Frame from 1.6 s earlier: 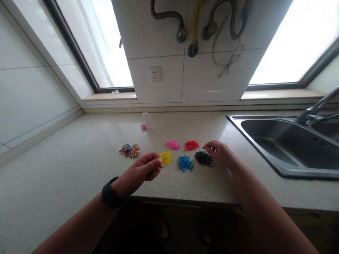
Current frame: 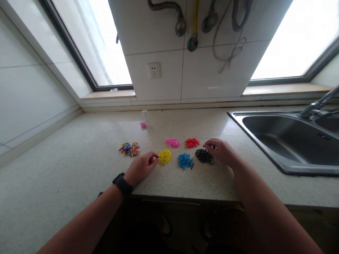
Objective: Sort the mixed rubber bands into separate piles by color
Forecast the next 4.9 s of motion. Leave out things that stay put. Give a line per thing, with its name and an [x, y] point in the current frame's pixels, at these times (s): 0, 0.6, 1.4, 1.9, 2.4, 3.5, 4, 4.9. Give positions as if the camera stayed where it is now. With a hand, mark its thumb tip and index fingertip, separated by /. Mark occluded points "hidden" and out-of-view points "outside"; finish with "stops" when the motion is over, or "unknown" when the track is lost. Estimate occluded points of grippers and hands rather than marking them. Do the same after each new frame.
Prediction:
yellow rubber band: hidden hidden hidden hidden hidden hidden [141, 149] [160, 146]
left hand: [158, 160]/[159, 159] [159, 162]/[160, 160] [158, 169]/[153, 172] [170, 195]/[162, 194] stops
right hand: [205, 146]/[204, 148] [205, 147]/[204, 149] [205, 146]/[204, 148] [204, 146]/[203, 148] [180, 144]/[179, 145] [139, 151]/[141, 150] [143, 150]/[144, 150] [160, 145]/[160, 145]

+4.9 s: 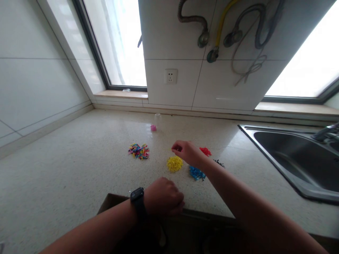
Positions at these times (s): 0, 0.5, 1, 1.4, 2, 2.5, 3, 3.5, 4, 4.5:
yellow rubber band: [173, 152] [201, 152] [199, 160] [198, 160] hidden hidden hidden hidden hidden hidden
left hand: [182, 203]/[174, 202] [182, 203]/[174, 203] [182, 203]/[174, 203] [182, 202]/[174, 203] [182, 203]/[175, 203] [181, 203]/[174, 203] [181, 203]/[173, 203] [181, 203]/[173, 203] [181, 203]/[174, 203] [177, 194]/[169, 193]
right hand: [173, 151]/[172, 151] [203, 153]/[204, 152] [200, 160]/[200, 161] [200, 160]/[200, 162] [183, 165]/[177, 159] [179, 168]/[173, 158] [214, 146]/[208, 140] [228, 146]/[225, 146] stops

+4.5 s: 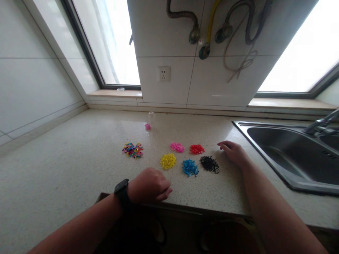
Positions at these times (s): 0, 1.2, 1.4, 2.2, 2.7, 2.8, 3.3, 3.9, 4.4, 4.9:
left hand: [169, 191]/[161, 190] [127, 150]/[127, 151] [128, 150]/[127, 151] [133, 150]/[133, 151] [135, 150]/[135, 152] [136, 151]/[135, 151] [136, 150]/[136, 151] [131, 151]/[134, 150] stops

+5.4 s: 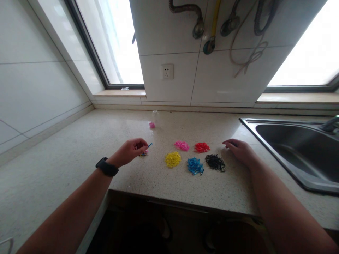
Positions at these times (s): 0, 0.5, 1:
blue rubber band: [150, 145] [173, 160] [192, 176]
left hand: [148, 148]/[148, 148] [171, 164]/[170, 165] [189, 180]/[189, 179]

